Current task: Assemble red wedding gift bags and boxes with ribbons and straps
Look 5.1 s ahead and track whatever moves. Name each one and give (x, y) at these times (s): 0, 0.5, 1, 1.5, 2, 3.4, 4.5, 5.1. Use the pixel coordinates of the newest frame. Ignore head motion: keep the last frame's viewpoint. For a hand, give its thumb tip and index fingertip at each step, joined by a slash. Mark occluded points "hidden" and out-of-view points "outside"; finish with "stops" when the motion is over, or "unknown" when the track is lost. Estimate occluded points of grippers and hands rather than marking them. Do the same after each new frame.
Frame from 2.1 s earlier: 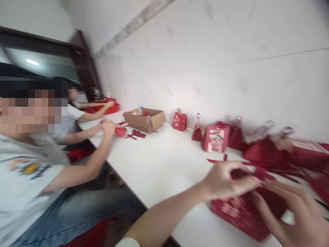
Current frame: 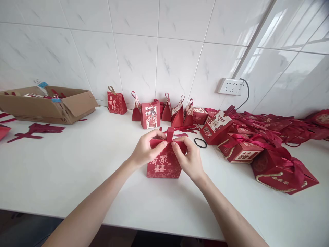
red gift bag with gold characters and red strap: (164, 159) (165, 160) (167, 162) (168, 160) (167, 160) (172, 162) (174, 154) (178, 155)
left hand: (167, 142)/(166, 141) (167, 142)/(163, 146) (169, 144)/(166, 145) (168, 142)/(165, 147) (168, 139)/(164, 147) (175, 145)/(171, 149) unknown
right hand: (174, 143)/(173, 146) (174, 144)/(173, 147) (173, 145)/(171, 146) (175, 144)/(171, 145) (173, 143)/(172, 145) (177, 137)/(176, 140) (171, 146)/(176, 143) (177, 137)/(174, 140)

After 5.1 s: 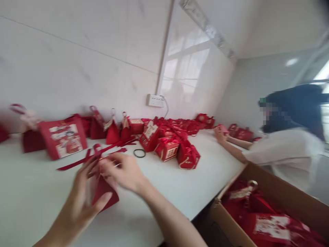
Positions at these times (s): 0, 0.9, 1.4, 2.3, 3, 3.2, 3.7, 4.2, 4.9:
red gift bag with gold characters and red strap: (103, 187) (106, 188) (103, 188) (174, 226) outside outside outside hidden outside
left hand: (109, 183)/(97, 158) (108, 165)/(106, 165) (108, 165)/(104, 168) (180, 197)/(170, 191) (261, 238)/(244, 244) outside (246, 240)/outside outside/(258, 216) outside
right hand: (99, 164)/(97, 169) (113, 163)/(110, 167) (117, 163)/(114, 165) (181, 190)/(180, 195) (265, 231)/(261, 204) (284, 238)/(274, 235) (276, 212)/(269, 227) unknown

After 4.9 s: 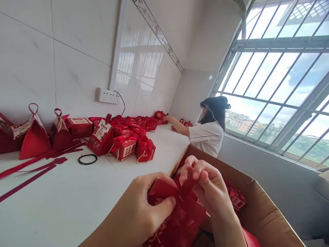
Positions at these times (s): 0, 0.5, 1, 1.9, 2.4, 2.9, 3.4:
red gift bag with gold characters and red strap: (175, 216) (169, 211) (168, 202) (166, 217) (167, 223) (172, 235) (172, 241)
left hand: (179, 198)/(179, 202) (179, 185)/(175, 190) (177, 183)/(170, 190) (173, 179)/(169, 182) (170, 175)/(167, 181) (174, 181)/(169, 191) (179, 188)/(170, 196)
right hand: (202, 169)/(194, 178) (172, 174)/(169, 182) (170, 170)/(168, 185) (169, 165)/(170, 177) (175, 174)/(168, 173) (179, 183)/(176, 189) (199, 172)/(180, 171)

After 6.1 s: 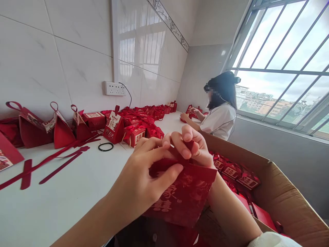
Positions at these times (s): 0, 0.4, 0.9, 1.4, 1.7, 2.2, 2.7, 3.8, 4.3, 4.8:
red gift bag with gold characters and red strap: (180, 192) (176, 201) (176, 209) (179, 212) (178, 212) (178, 211) (179, 211) (172, 216) (163, 234) hidden
left hand: (177, 163)/(181, 161) (181, 162)/(178, 160) (179, 163)/(183, 161) (180, 166)/(184, 166) (180, 167)/(183, 169) (179, 166)/(183, 168) (180, 167)/(184, 166) (181, 169)/(183, 174) (177, 197)/(183, 196) unknown
right hand: (193, 147)/(180, 141) (190, 142)/(180, 133) (191, 141)/(189, 137) (192, 142)/(191, 137) (192, 142)/(191, 137) (192, 141)/(192, 137) (193, 141)/(189, 137) (189, 146)/(190, 144) (186, 162)/(183, 162) unknown

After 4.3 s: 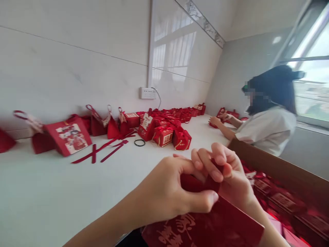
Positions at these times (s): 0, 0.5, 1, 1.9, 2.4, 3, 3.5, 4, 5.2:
red gift bag with gold characters and red strap: (203, 223) hidden hidden hidden outside outside hidden hidden hidden

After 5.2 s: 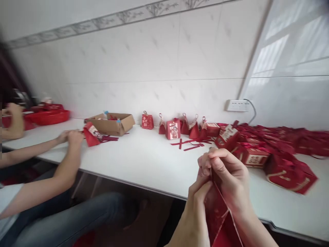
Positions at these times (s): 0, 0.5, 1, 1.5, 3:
red gift bag with gold characters and red strap: (220, 216) (217, 220) (229, 222) (256, 244) outside
left hand: (217, 220)/(212, 181) (197, 206)/(195, 193) (217, 201)/(217, 198) (250, 224)/(260, 212) (291, 229)/(286, 229)

